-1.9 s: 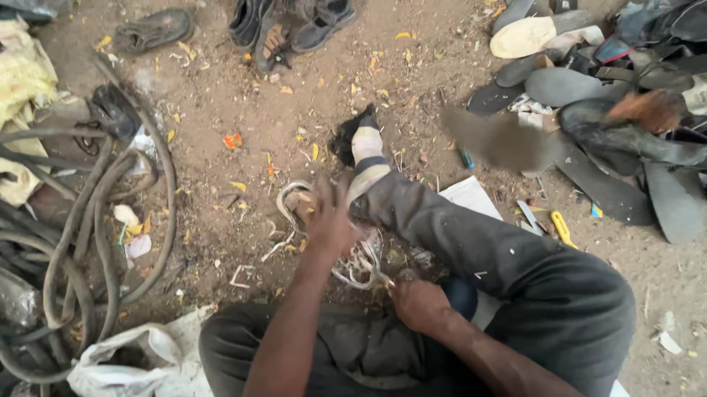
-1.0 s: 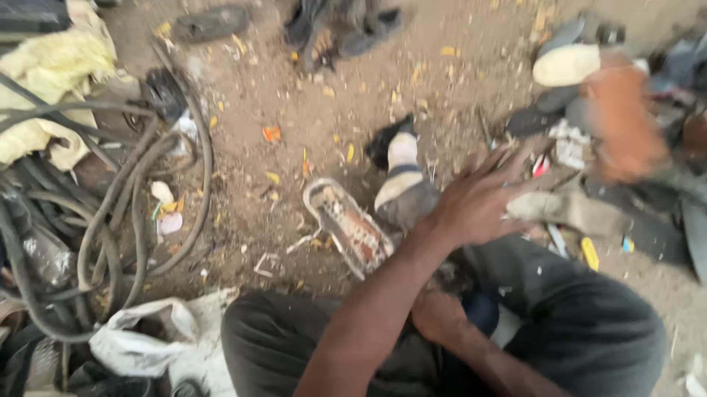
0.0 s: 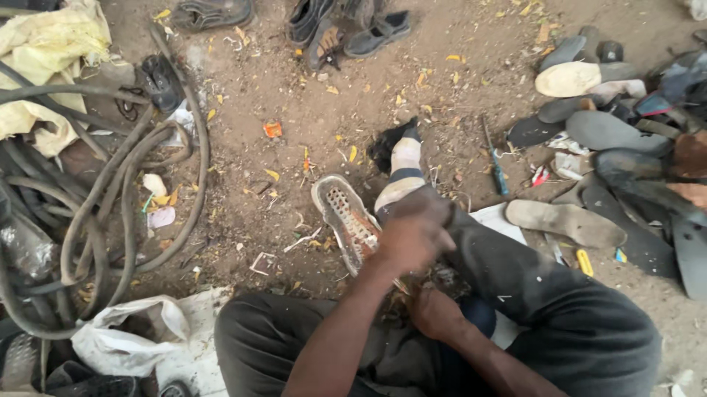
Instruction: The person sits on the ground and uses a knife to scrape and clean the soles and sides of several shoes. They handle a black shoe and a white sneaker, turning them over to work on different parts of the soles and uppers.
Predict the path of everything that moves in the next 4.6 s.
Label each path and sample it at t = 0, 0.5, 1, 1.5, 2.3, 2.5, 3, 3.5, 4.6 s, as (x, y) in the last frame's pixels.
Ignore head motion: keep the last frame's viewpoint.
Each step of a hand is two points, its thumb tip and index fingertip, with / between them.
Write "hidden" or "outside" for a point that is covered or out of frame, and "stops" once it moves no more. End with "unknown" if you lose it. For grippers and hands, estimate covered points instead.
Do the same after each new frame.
knife with orange handle: (402, 287) (428, 234) (387, 316) (425, 267) (461, 266) (499, 277) (378, 256) (359, 191) (346, 180)
white sneaker sole: (349, 226) (334, 242) (294, 290) (363, 279) (358, 283) (399, 259) (11, 386) hidden hidden
small black shoe: (162, 83) (162, 83) (162, 83) (162, 83) (162, 83) (162, 83) (162, 83) (162, 83) (306, 155)
left hand: (433, 240)/(436, 238) (318, 243)/(313, 234) (263, 306)/(278, 290) (336, 271)/(318, 254) (250, 287)/(281, 266) (290, 262)/(303, 255) (160, 356)/(162, 347) (262, 236)/(255, 227) (303, 175)/(298, 177)
right hand: (410, 304)/(414, 286) (429, 262)/(430, 260) (375, 307)/(377, 298) (407, 302)/(412, 284) (439, 287)/(438, 277) (478, 293)/(475, 281) (376, 281)/(375, 271) (361, 215)/(373, 219) (345, 200)/(351, 198)

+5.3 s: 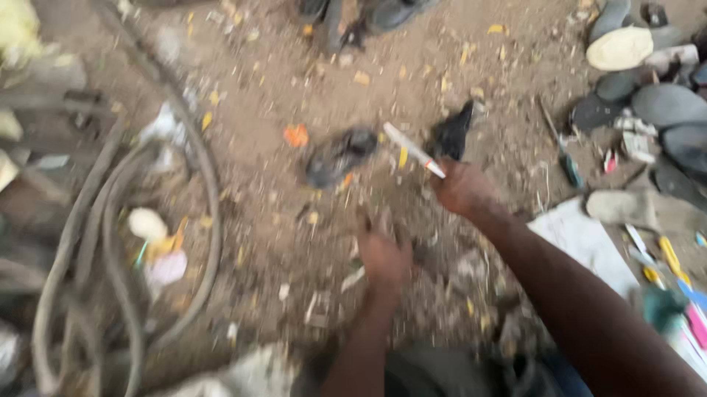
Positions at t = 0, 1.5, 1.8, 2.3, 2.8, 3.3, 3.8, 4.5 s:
knife with orange handle: (418, 153) (379, 235) (460, 224) (473, 211) (422, 258) (417, 253) (416, 260) (446, 298)
black leather lace-up shoe: (313, 9) (386, 197) (388, 223) (393, 205) (387, 226) (395, 223) (413, 244) (413, 246)
left hand: (399, 222)/(383, 207) (354, 218)/(363, 225) (384, 241)/(355, 248) (385, 248)/(375, 234) (377, 268)/(371, 255) (383, 257)/(378, 253) (408, 279)/(406, 274) (407, 280)/(401, 277)
right hand: (430, 174)/(434, 167) (395, 265)/(393, 252) (430, 263)/(429, 254) (473, 246)/(468, 237) (435, 281)/(438, 266) (438, 288)/(431, 262) (437, 294)/(437, 276) (459, 325)/(453, 302)

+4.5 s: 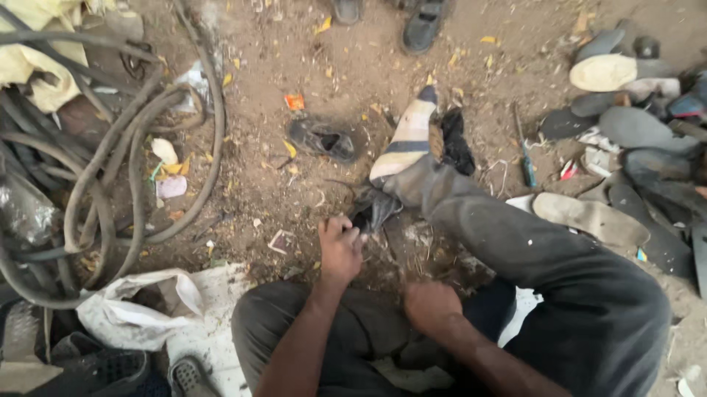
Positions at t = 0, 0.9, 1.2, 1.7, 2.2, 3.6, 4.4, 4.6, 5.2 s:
knife with orange handle: (397, 265) (375, 263) (375, 282) (396, 277) (390, 293) (381, 251) (383, 243) (380, 252) (360, 295)
black leather lace-up shoe: (372, 211) (370, 213) (375, 218) (393, 230) (404, 234) (323, 227) (356, 237) stops
left hand: (362, 239)/(357, 235) (360, 238)/(354, 235) (371, 246)/(366, 246) (393, 255)/(391, 251) (392, 245)/(404, 245) (377, 211)/(373, 210) (369, 228)/(363, 215) (371, 228)/(364, 222) (363, 221)/(358, 215)
right hand: (401, 289)/(403, 271) (375, 272)/(381, 252) (377, 289)/(378, 285) (392, 297)/(388, 302) (375, 308)/(365, 311) (375, 261)/(378, 258) (381, 257)/(380, 250) (379, 275)/(381, 273) (360, 318)/(362, 302)

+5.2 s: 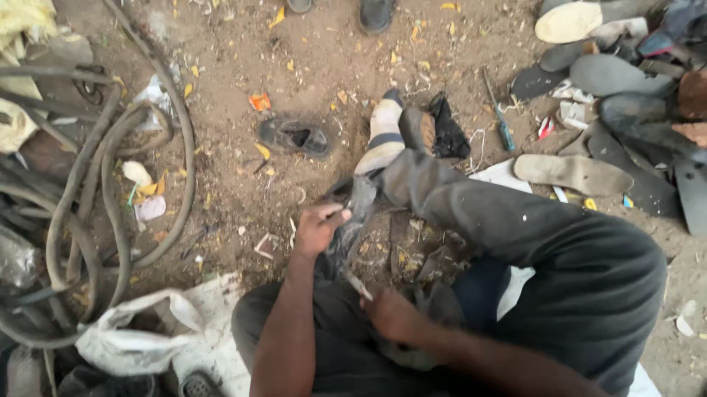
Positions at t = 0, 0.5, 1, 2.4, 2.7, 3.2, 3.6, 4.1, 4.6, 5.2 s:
knife with orange handle: (358, 285) (369, 244) (377, 268) (393, 237) (354, 196) (358, 215) (369, 245) (400, 239) (377, 248) (403, 279)
black leather lace-up shoe: (345, 229) (352, 219) (348, 223) (362, 232) (364, 230) (361, 230) (374, 223) stops
black leather shoe upper: hidden hidden hidden hidden hidden hidden (311, 239) (307, 226) (332, 198) (656, 31)
left hand: (348, 212)/(343, 206) (347, 202)/(318, 185) (341, 203)/(325, 188) (325, 214)/(322, 209) (343, 213)/(326, 208) (341, 218)/(332, 224) (329, 237)/(324, 246) (331, 232)/(300, 230) (362, 218)/(313, 205) (485, 137)/(485, 99)
right hand: (361, 307)/(361, 291) (363, 252)/(366, 252) (376, 279)/(377, 277) (404, 277)/(406, 255) (364, 215)/(360, 200) (367, 223)/(362, 212) (390, 268)/(382, 261) (407, 262)/(406, 256) (391, 265)/(385, 246) (402, 282)/(397, 269)

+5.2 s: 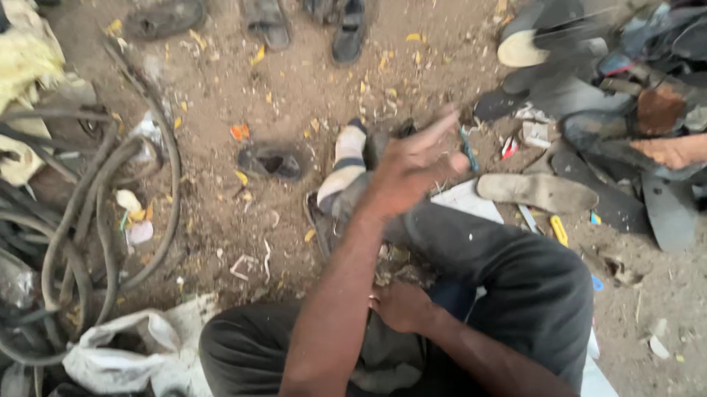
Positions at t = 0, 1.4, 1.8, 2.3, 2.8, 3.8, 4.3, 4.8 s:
knife with orange handle: (372, 298) hidden (344, 290) (345, 281) (351, 301) (377, 291) (370, 245) (348, 227)
brown and black shoe: (379, 149) (379, 149) (400, 167) (388, 167) (391, 187) (325, 222) stops
black fabric scrap: hidden (497, 99) (580, 190) stops
left hand: (430, 161)/(428, 125) (486, 123)/(484, 100) (390, 185)/(395, 140) (380, 166)/(377, 146) (376, 200)/(374, 191) (324, 243)/(324, 228) (334, 236)/(332, 224) (335, 245)/(337, 234)
right hand: (370, 301)/(368, 288) (356, 304)/(357, 298) (356, 308)/(350, 293) (360, 299)/(355, 282) (358, 315)/(372, 309) (395, 312)/(394, 294) (377, 261)/(377, 244) (372, 236)/(372, 238)

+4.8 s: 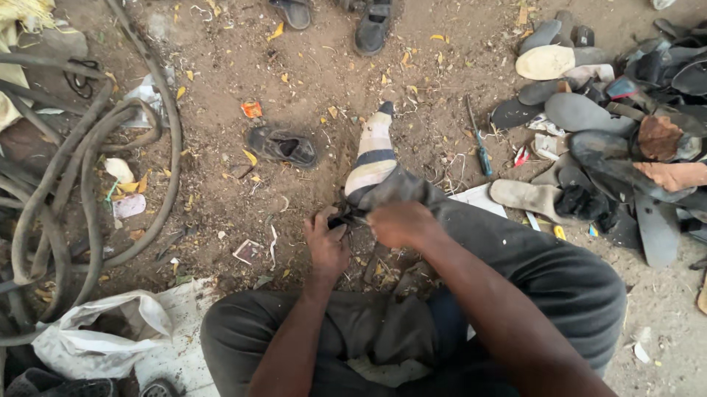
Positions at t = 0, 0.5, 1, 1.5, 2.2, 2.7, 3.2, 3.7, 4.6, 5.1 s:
knife with orange handle: (359, 219) (377, 271) (360, 243) (352, 244) (344, 269) (384, 254) (375, 243) (376, 252) (378, 253) (378, 266)
brown and black shoe: (342, 217) (341, 219) (336, 216) (338, 216) (338, 216) (367, 225) (359, 229) stops
left hand: (343, 236)/(346, 225) (339, 234)/(342, 224) (339, 228)/(335, 220) (337, 228)/(333, 220) (341, 226)/(337, 219) (371, 217)/(363, 214) (356, 218)/(352, 227) (361, 218)/(357, 235) (363, 224)/(368, 221) (349, 215)/(355, 207)
right hand: (384, 231)/(382, 233) (394, 291)/(393, 286) (364, 259)/(365, 248) (350, 260)/(352, 256) (350, 288)/(349, 273) (384, 265)/(384, 259) (370, 250)/(372, 245) (374, 264)/(376, 256) (384, 284)/(382, 266) (372, 277)/(373, 269)

